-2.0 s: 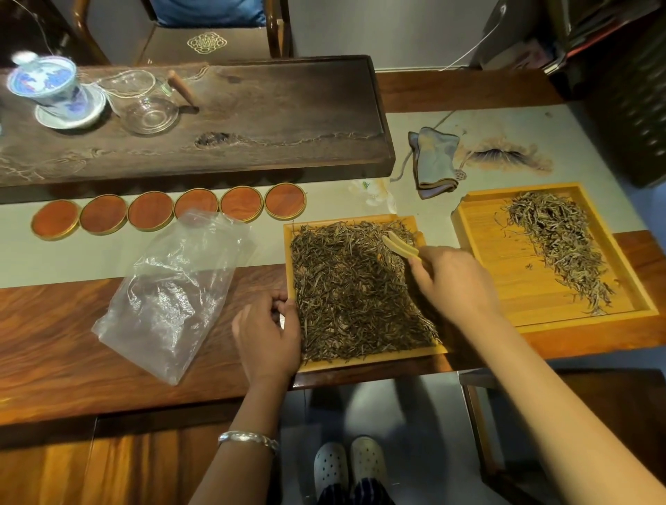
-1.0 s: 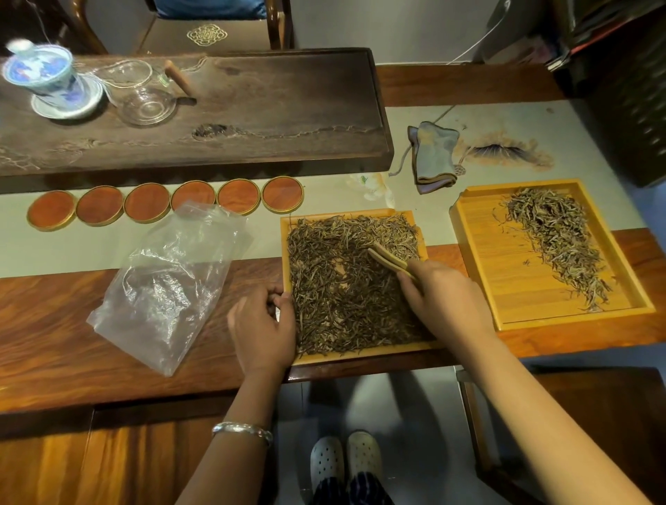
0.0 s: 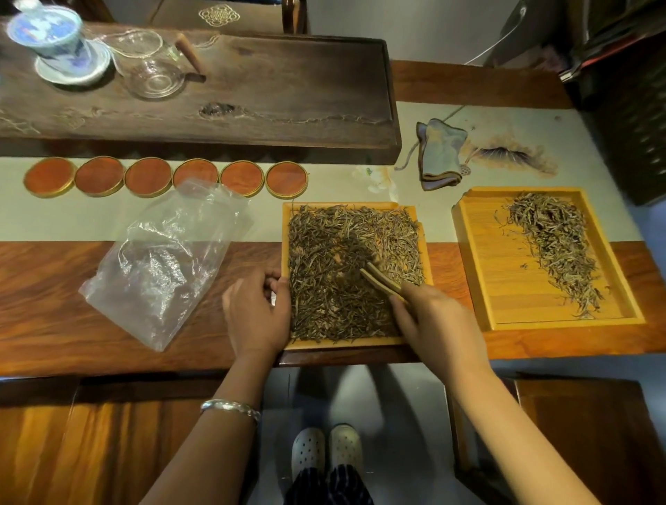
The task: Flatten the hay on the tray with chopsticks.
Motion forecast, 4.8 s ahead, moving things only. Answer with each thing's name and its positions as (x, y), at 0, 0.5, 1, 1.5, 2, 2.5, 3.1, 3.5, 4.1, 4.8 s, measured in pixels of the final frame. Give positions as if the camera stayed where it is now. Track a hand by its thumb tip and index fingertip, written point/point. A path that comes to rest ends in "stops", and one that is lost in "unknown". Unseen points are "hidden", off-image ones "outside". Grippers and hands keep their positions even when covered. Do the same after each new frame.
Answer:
bamboo chopstick-like tongs: (392, 288) (362, 263) (348, 246) (361, 248) (378, 269) (401, 284) (381, 323) (412, 324) (444, 310) (397, 267)
right hand: (393, 297)/(400, 300) (361, 267)/(367, 267) (346, 248)/(357, 253) (361, 248)/(371, 253) (378, 275)/(386, 274) (403, 295)/(407, 289) (384, 338)/(386, 323) (417, 339)/(420, 334) (449, 331)/(452, 316) (399, 282)/(405, 261)

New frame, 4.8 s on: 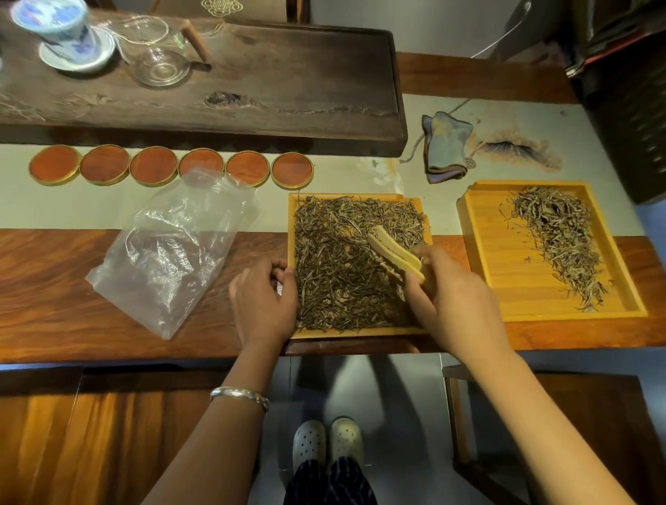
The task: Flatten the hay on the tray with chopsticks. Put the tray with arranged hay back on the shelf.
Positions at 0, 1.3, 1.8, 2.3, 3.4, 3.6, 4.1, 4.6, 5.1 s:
square wooden tray full of dried leaves: (360, 263) (361, 262) (364, 263) (362, 260) outside hidden hidden hidden hidden
bamboo chopstick-like tongs: (404, 258) (363, 123) (367, 126) (367, 126) (367, 126) (367, 126) hidden hidden hidden
left hand: (286, 267)/(289, 268) (288, 270)/(289, 270) (289, 267)/(289, 274) (288, 262)/(291, 261) outside unknown
right hand: (406, 272)/(412, 251) (366, 117)/(389, 102) (460, 294)/(451, 283) (445, 264)/(427, 274) outside outside unknown

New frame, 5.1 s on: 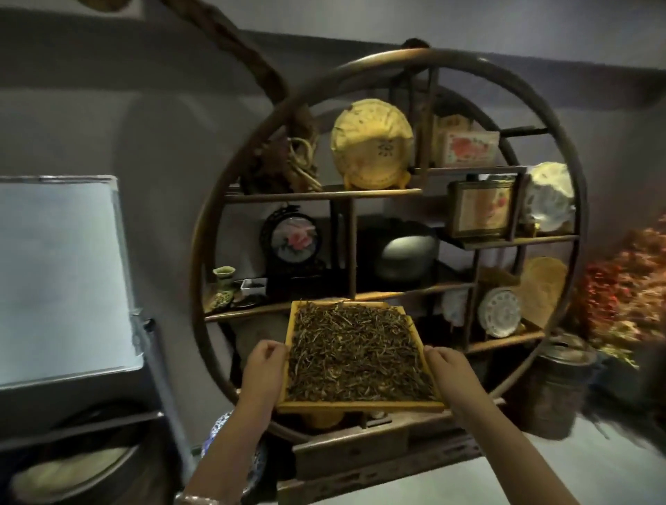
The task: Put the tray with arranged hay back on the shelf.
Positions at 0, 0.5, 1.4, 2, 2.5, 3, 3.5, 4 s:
square wooden tray full of dried leaves: (354, 353) (322, 300) (313, 300) (311, 302) (311, 296) (308, 290) (305, 285) (304, 284)
left hand: (283, 345)/(290, 352) (274, 300)/(281, 304) (279, 302)/(283, 303) (280, 303)/(280, 305) (297, 322)/(283, 302) (292, 315)/(281, 305) (289, 305)/(279, 300) (287, 304)/(278, 300)
right hand: (427, 347)/(419, 372) (364, 290)/(360, 303) (344, 295)/(340, 303) (344, 293)/(338, 303) (337, 321)/(342, 298) (332, 310)/(337, 294) (329, 300)/(334, 293) (328, 300)/(334, 292)

